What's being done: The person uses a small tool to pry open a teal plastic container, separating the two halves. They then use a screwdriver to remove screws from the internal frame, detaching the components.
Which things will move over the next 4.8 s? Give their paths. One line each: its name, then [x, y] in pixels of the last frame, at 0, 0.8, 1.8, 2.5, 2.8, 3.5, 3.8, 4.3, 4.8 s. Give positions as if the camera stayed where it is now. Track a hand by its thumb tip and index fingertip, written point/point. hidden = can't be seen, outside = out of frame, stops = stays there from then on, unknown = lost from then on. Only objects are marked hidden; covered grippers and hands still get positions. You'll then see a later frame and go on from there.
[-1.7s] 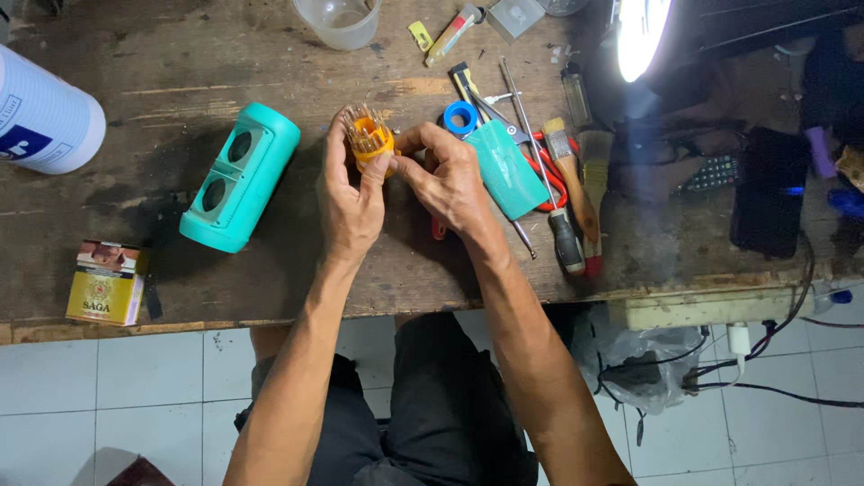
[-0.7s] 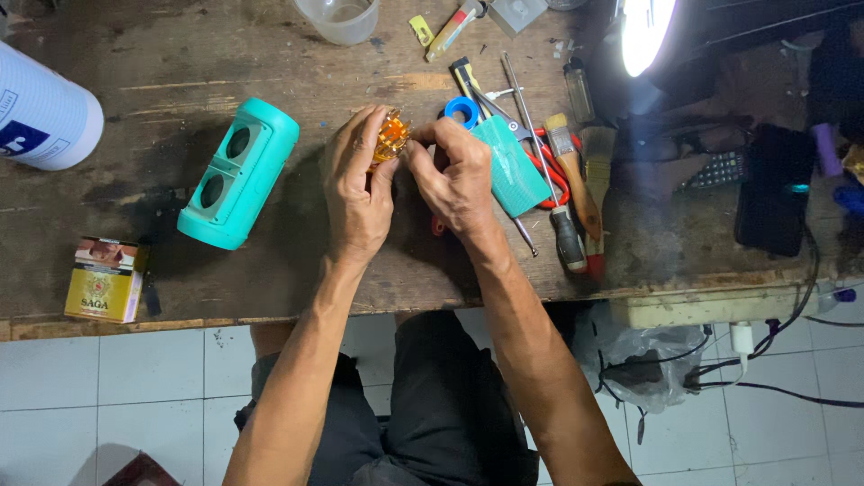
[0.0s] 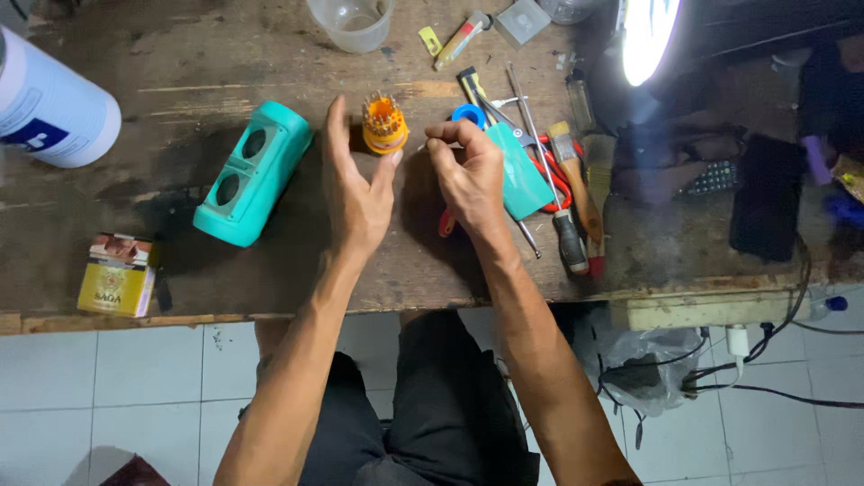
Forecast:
teal portable speaker: [252, 173] [263, 179] [291, 174] stops
small metal screwdriver bit: [419, 149] [351, 198] hidden [296, 234] [298, 233] [304, 231] hidden hidden hidden
left hand: [393, 146]/[338, 99] [289, 223]/[213, 195] [300, 224]/[239, 185] [301, 235]/[248, 191] [307, 230]/[247, 190] [301, 229]/[249, 188] [301, 234]/[251, 189] [300, 230]/[247, 190] [308, 221]/[241, 188]
right hand: [434, 139]/[430, 126] [356, 203]/[353, 194] [303, 238]/[288, 219] [305, 240]/[306, 242] [317, 252]/[312, 241] [319, 245]/[322, 239] [313, 242]/[318, 236] [319, 251]/[309, 235] [365, 236]/[363, 215]

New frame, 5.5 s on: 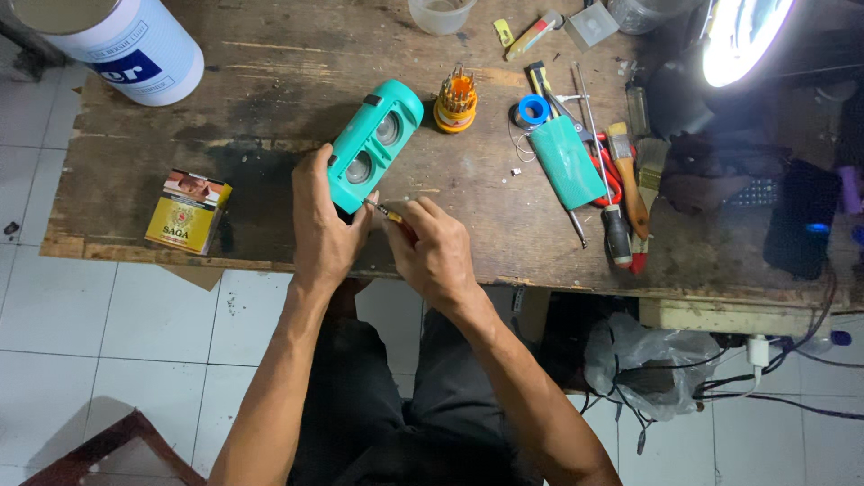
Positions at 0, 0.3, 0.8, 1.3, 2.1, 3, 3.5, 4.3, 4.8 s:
teal portable speaker: [373, 144] [375, 146] [375, 147] [374, 141] [368, 145] [358, 149] [345, 147] [343, 142] [347, 151]
red and yellow screwdriver: [400, 223] [394, 221] [395, 212] [388, 216] [389, 223] [374, 226] [378, 224] [377, 221] [381, 247]
left hand: [376, 192]/[330, 145] [371, 195]/[330, 144] [362, 202]/[330, 146] [368, 190]/[336, 146] [325, 175]/[332, 147] [299, 157]/[327, 166] [290, 167]/[325, 170] [291, 163]/[321, 170] [293, 167]/[321, 177]
right hand: [387, 222]/[386, 212] [387, 222]/[383, 216] [376, 213]/[377, 207] [387, 220]/[382, 212] [377, 219]/[370, 206] [373, 230]/[367, 217] [362, 222]/[361, 217] [369, 225]/[365, 214] [361, 212]/[359, 225]

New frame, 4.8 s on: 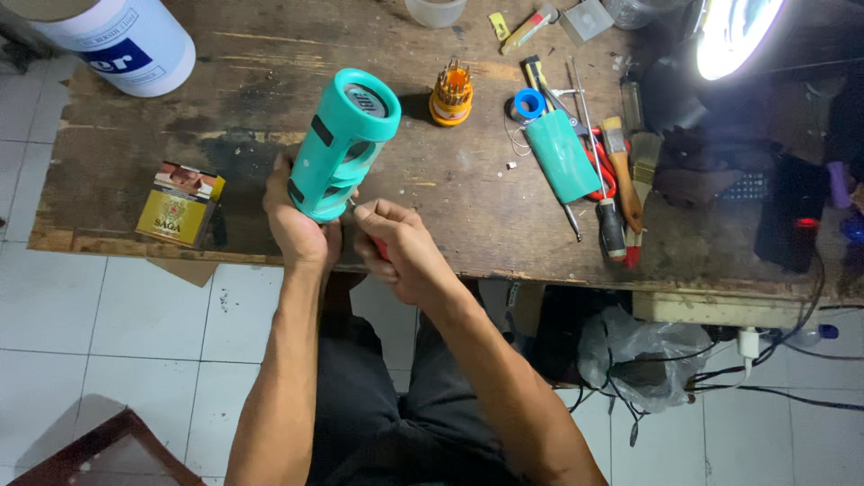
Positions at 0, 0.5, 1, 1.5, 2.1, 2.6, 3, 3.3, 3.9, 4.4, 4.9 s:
teal portable speaker: [343, 144] [339, 136] [346, 131] [344, 127] [363, 134] [318, 123] [318, 121] [329, 124] [366, 137] [373, 138] [386, 147]
red and yellow screwdriver: [377, 242] [371, 216] [373, 222] [376, 229] [378, 229] [390, 219] [389, 219] [372, 227] [373, 231] [368, 226] [386, 243]
left hand: [288, 160]/[316, 171] [288, 162]/[318, 167] [283, 150]/[314, 160] [281, 147]/[311, 144] [296, 148]/[332, 153] [260, 151]/[306, 145] [259, 149]/[308, 141] [274, 149]/[311, 148] [303, 152]/[329, 158] [309, 155]/[341, 151] [314, 165]/[339, 165]
right hand: [357, 206]/[355, 220] [364, 211]/[361, 199] [381, 219]/[353, 188] [368, 232]/[356, 203] [363, 226]/[351, 203] [382, 218]/[375, 198] [381, 217]/[375, 194] [354, 223]/[343, 197] [363, 231]/[343, 204] [368, 222]/[351, 207] [372, 217]/[364, 213]

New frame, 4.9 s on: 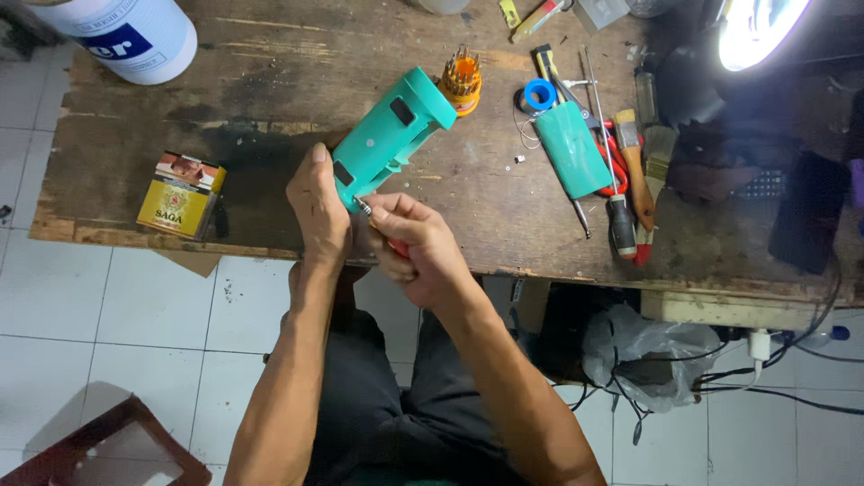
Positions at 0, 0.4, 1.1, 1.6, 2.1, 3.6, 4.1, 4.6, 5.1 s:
teal portable speaker: [390, 138] [390, 135] [393, 136] [386, 134] [387, 136] [390, 131] [388, 130] [364, 118] [379, 152]
red and yellow screwdriver: [389, 236] [379, 223] [369, 212] [383, 242] [375, 220] [385, 220] [402, 214] [417, 209] [427, 189]
small metal screwdriver bit: [356, 200] hidden hidden [352, 199] hidden [363, 200] [378, 188] [392, 178] [414, 161]
left hand: [317, 156]/[342, 156] [316, 159]/[343, 170] [323, 156]/[348, 161] [313, 148]/[342, 170] [312, 160]/[339, 181] [316, 156]/[341, 155] [314, 155]/[344, 160] [289, 137]/[336, 142] [351, 163]/[361, 142]
right hand: [375, 210]/[367, 205] [377, 224]/[374, 224] [373, 224]/[370, 212] [360, 204]/[361, 202] [360, 215]/[358, 196] [375, 221]/[365, 190] [380, 222]/[360, 201] [399, 205]/[398, 180] [422, 191]/[418, 167]

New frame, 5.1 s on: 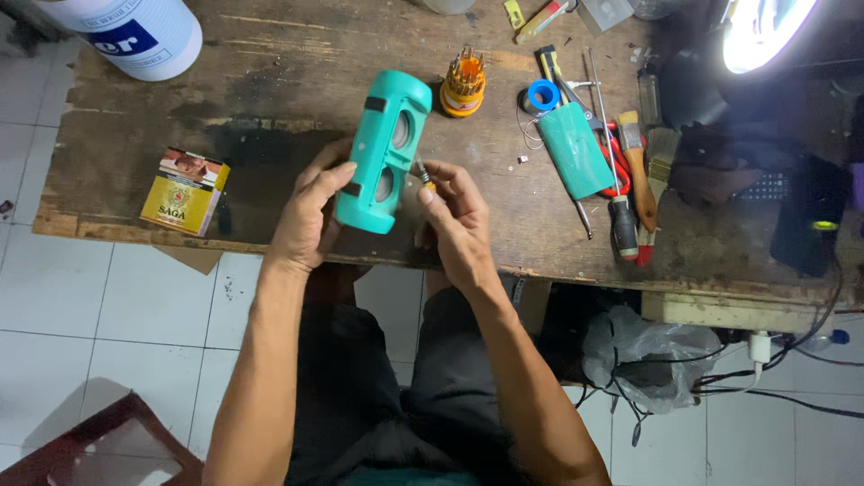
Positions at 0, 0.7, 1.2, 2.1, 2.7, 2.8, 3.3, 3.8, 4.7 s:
teal portable speaker: [383, 151] [375, 181] [385, 183] [390, 187] [390, 187] [390, 185] [391, 185] [371, 175] [364, 164]
red and yellow screwdriver: [431, 189] [417, 223] [421, 215] [433, 227] [431, 223] [428, 212] [420, 199] [455, 200] [537, 180]
small metal screwdriver bit: [417, 161] [384, 199] [394, 199] [397, 201] [398, 199] [398, 199] [416, 194] [433, 189] hidden
left hand: [355, 162]/[365, 141] [366, 170]/[379, 156] [389, 150]/[410, 130] [388, 156]/[402, 120] [399, 157]/[401, 117] [399, 158]/[398, 117] [406, 160]/[394, 121] [373, 153]/[382, 134] [336, 139]/[378, 149]
right hand: [425, 191]/[421, 166] [401, 223]/[388, 195] [411, 206]/[408, 195] [427, 206]/[437, 227] [416, 221]/[417, 206] [409, 219]/[414, 206] [420, 205]/[416, 204] [435, 196]/[442, 194] [468, 176]/[473, 147]

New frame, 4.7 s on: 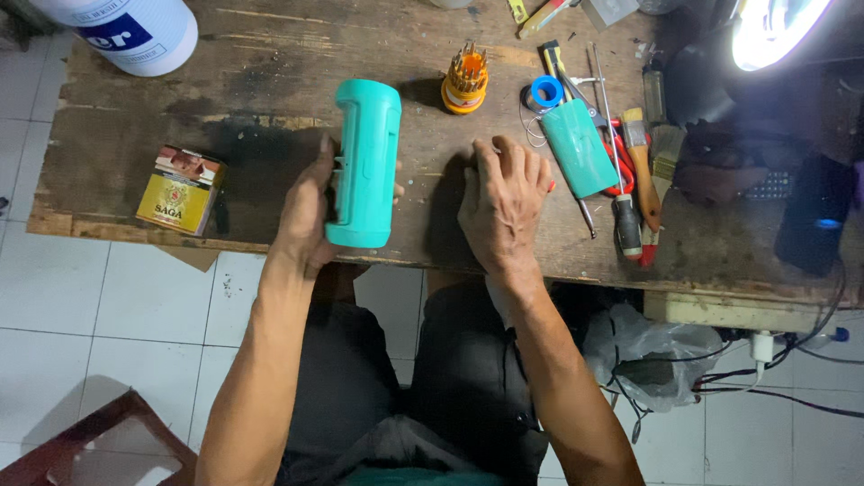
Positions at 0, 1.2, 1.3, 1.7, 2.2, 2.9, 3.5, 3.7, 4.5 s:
teal portable speaker: [365, 163] [363, 159] [358, 157] [361, 159] [362, 159] [376, 167] [375, 161] [365, 156] [379, 145]
red and yellow screwdriver: [540, 181] [524, 169] stops
left hand: [337, 138]/[379, 149] [341, 146]/[366, 127] [332, 136]/[368, 126] [343, 133]/[377, 135] [341, 142]/[355, 138] [366, 163]/[372, 130] [351, 141]/[364, 121] [342, 150]/[339, 114] [354, 158]/[326, 123]
right hand: [470, 176]/[475, 147] [380, 234]/[398, 180] [370, 255]/[391, 177] [373, 249]/[397, 164] [379, 247]/[395, 161] [355, 234]/[383, 136] [371, 238]/[420, 134] [390, 231]/[417, 148] [435, 176]/[460, 125]

